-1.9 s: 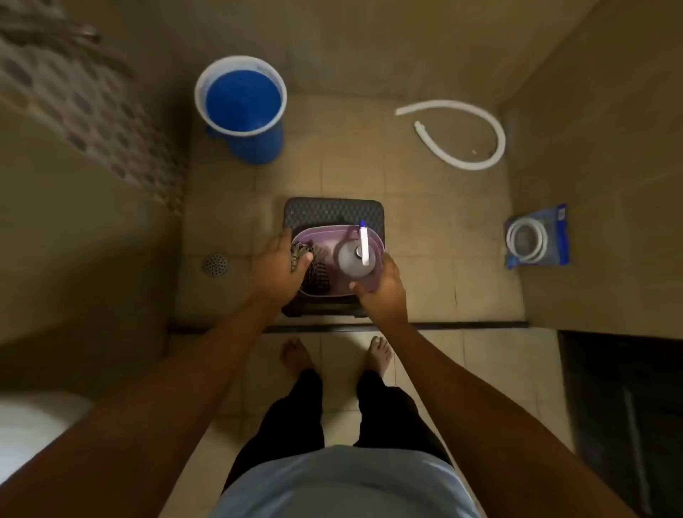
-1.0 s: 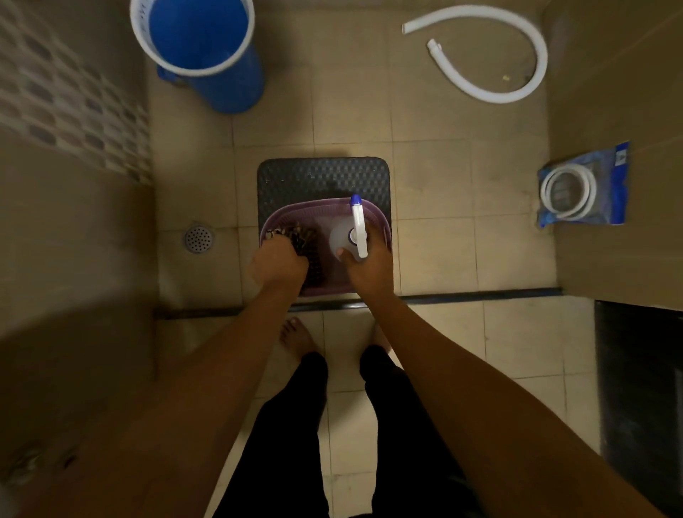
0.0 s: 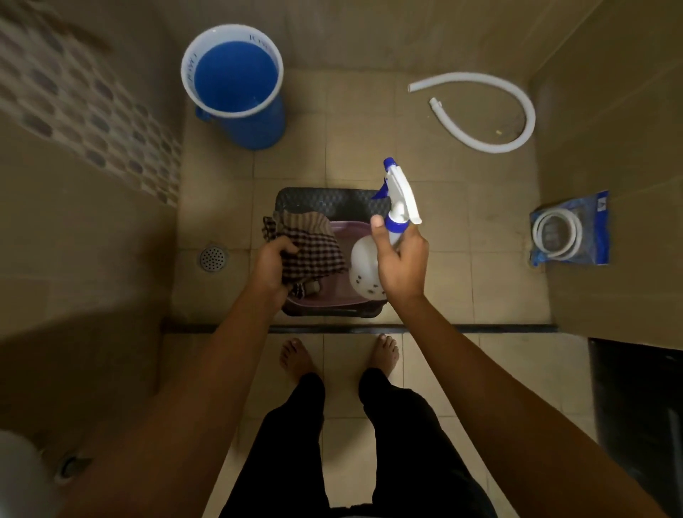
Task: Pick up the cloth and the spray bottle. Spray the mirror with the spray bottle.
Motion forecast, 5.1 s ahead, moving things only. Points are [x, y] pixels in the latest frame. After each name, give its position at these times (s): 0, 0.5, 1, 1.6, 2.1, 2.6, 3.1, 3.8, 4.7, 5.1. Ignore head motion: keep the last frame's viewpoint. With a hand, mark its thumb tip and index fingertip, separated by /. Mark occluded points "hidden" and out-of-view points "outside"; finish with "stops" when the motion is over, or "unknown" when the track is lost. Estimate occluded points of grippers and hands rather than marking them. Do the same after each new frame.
purple and brown checkered cloth: [307, 250] [284, 151] [191, 53] hidden hidden hidden hidden hidden hidden hidden
white spray bottle with blue nozzle: [382, 244] [402, 204] [397, 147] hidden hidden hidden hidden hidden hidden hidden
left hand: [296, 253]/[304, 240] [282, 160]/[294, 139] [186, 57]/[199, 21] unknown
right hand: [377, 220]/[386, 218] [404, 139]/[404, 164] outside/[375, 8] unknown

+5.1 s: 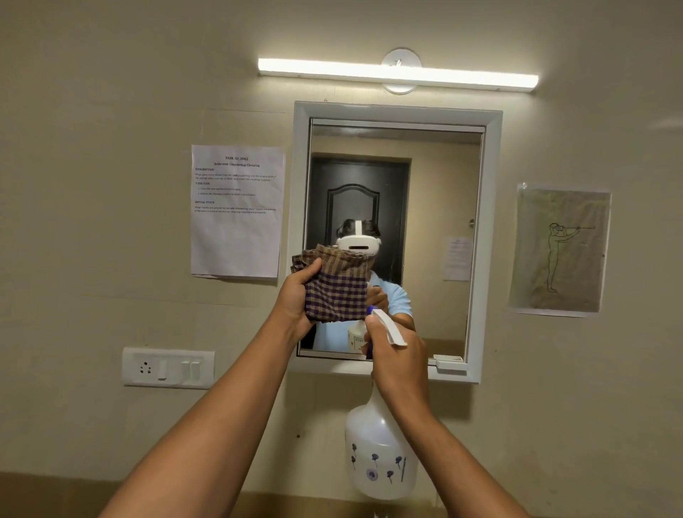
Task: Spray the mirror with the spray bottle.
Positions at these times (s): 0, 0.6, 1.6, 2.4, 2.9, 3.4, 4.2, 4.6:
purple and brown checkered cloth: [335, 284] [280, 285] [318, 296] [260, 307] [282, 318] [301, 332] [245, 343] [289, 348]
white spray bottle with blue nozzle: [382, 422] [357, 273] [488, 278] [351, 327] [439, 346] [462, 389] [352, 427] [453, 427]
left hand: [322, 264]/[338, 267] [265, 263]/[283, 265] [307, 273]/[322, 274] [250, 283]/[272, 286] [271, 294]/[288, 296] [290, 308]/[306, 308] [235, 318]/[252, 318] [279, 322]/[298, 323]
right hand: [376, 312]/[367, 335] [353, 180]/[345, 204] [508, 186]/[489, 214] [352, 235]/[341, 259] [443, 258]/[432, 279] [464, 299]/[454, 320] [352, 331]/[346, 360] [460, 333]/[451, 357]

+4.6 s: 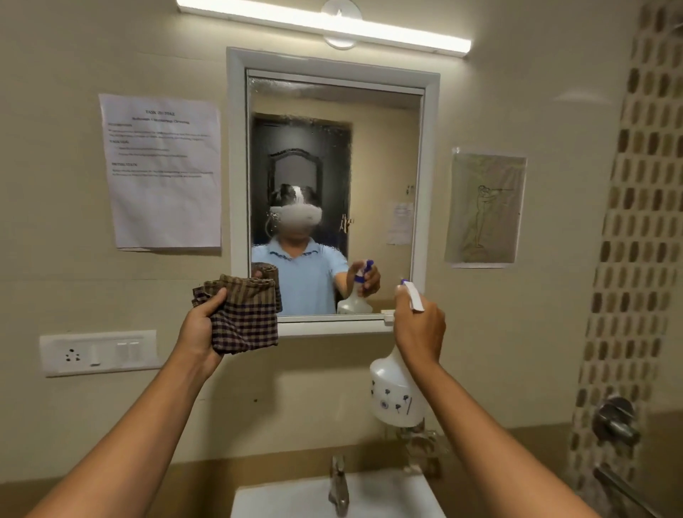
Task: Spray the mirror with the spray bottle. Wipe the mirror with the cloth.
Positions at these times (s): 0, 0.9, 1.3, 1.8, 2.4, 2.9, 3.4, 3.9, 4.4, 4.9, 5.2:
purple and brown checkered cloth: [241, 315] [183, 345] [196, 353] [280, 357] [470, 415] outside outside outside outside outside outside
white spray bottle with blue nozzle: [400, 368] [299, 422] [344, 421] [406, 438] outside outside outside outside outside outside outside
left hand: [228, 291]/[248, 289] [170, 321]/[190, 321] [184, 328]/[202, 329] [266, 334]/[285, 327] [454, 388]/[472, 392] outside outside outside outside outside outside
right hand: [404, 286]/[397, 309] [284, 331]/[285, 359] [341, 334]/[338, 361] [411, 346]/[406, 374] [630, 445]/[625, 480] outside outside outside outside outside outside

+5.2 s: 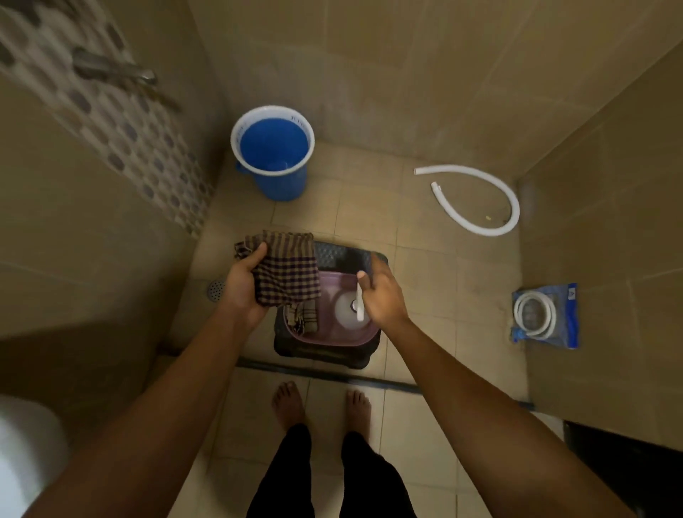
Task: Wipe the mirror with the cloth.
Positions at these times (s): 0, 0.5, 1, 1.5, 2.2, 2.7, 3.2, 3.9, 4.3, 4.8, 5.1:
purple and brown checkered cloth: [284, 269] [214, 231] outside hidden hidden hidden hidden hidden hidden hidden hidden
left hand: [267, 248]/[287, 246] [179, 203]/[215, 195] outside unknown
right hand: [361, 272]/[372, 255] [319, 216]/[322, 178] [4, 251]/[27, 168] unknown

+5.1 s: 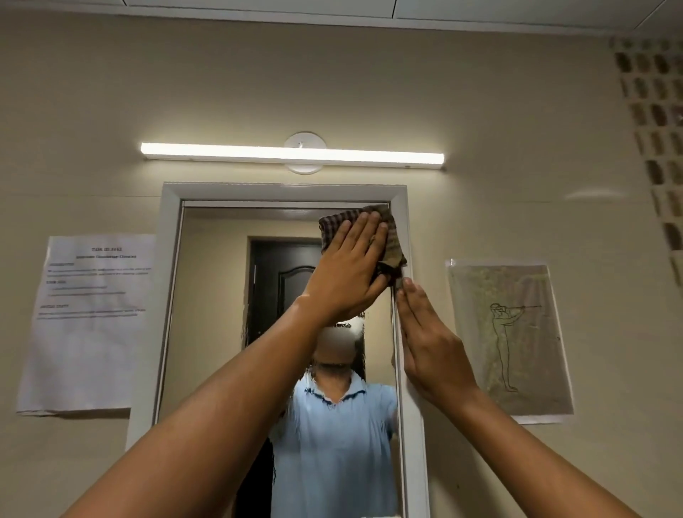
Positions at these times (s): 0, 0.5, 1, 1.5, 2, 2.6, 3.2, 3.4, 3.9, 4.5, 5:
purple and brown checkered cloth: [363, 244] [332, 241] [207, 248] [228, 282] [360, 256] [328, 300] [205, 297] [210, 322] [352, 320] [322, 361] [204, 355]
left hand: [390, 269]/[382, 223] [347, 266]/[357, 222] [219, 272]/[231, 226] [257, 315]/[245, 262] [389, 285]/[381, 238] [348, 334]/[346, 283] [229, 332]/[223, 277] [242, 354]/[231, 299] [381, 353]/[372, 301] [338, 396]/[343, 342] [229, 388]/[222, 333]
right hand: [409, 331]/[401, 286] [410, 332]/[400, 286] [396, 329]/[396, 288] [396, 332]/[398, 287] [418, 340]/[403, 285] [422, 364]/[406, 304] [418, 365]/[403, 305] [418, 369]/[403, 310] [429, 373]/[404, 315] [416, 391]/[409, 332] [414, 397]/[407, 336]

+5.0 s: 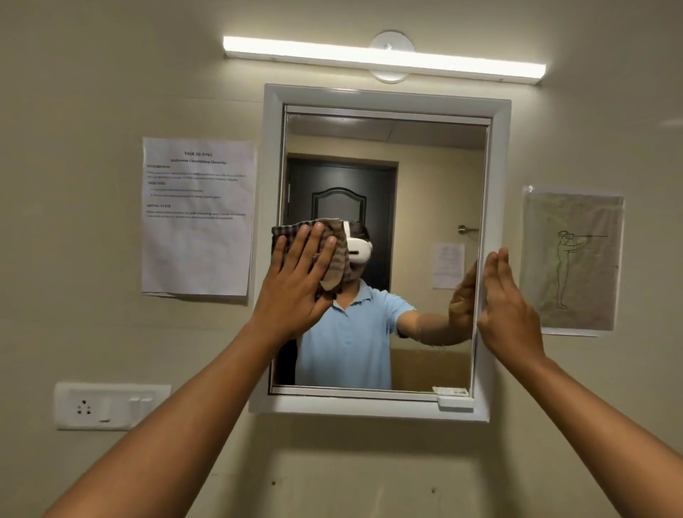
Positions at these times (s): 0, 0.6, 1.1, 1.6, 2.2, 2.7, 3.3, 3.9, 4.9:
purple and brown checkered cloth: [311, 255] [360, 287] [450, 287] [412, 308] [307, 301] [381, 334] [451, 346] [448, 353] [299, 359]
left hand: [332, 284]/[326, 237] [385, 314]/[378, 268] [472, 314]/[472, 271] [425, 336]/[429, 293] [331, 330]/[325, 280] [403, 360]/[399, 316] [480, 379]/[469, 330] [456, 375]/[468, 338] [318, 383]/[312, 342]
right hand: [491, 303]/[494, 251] [498, 315]/[493, 258] [502, 316]/[494, 268] [486, 324]/[493, 277] [485, 322]/[490, 277] [498, 356]/[492, 297] [504, 361]/[491, 310] [498, 360]/[492, 311] [482, 357]/[493, 313]

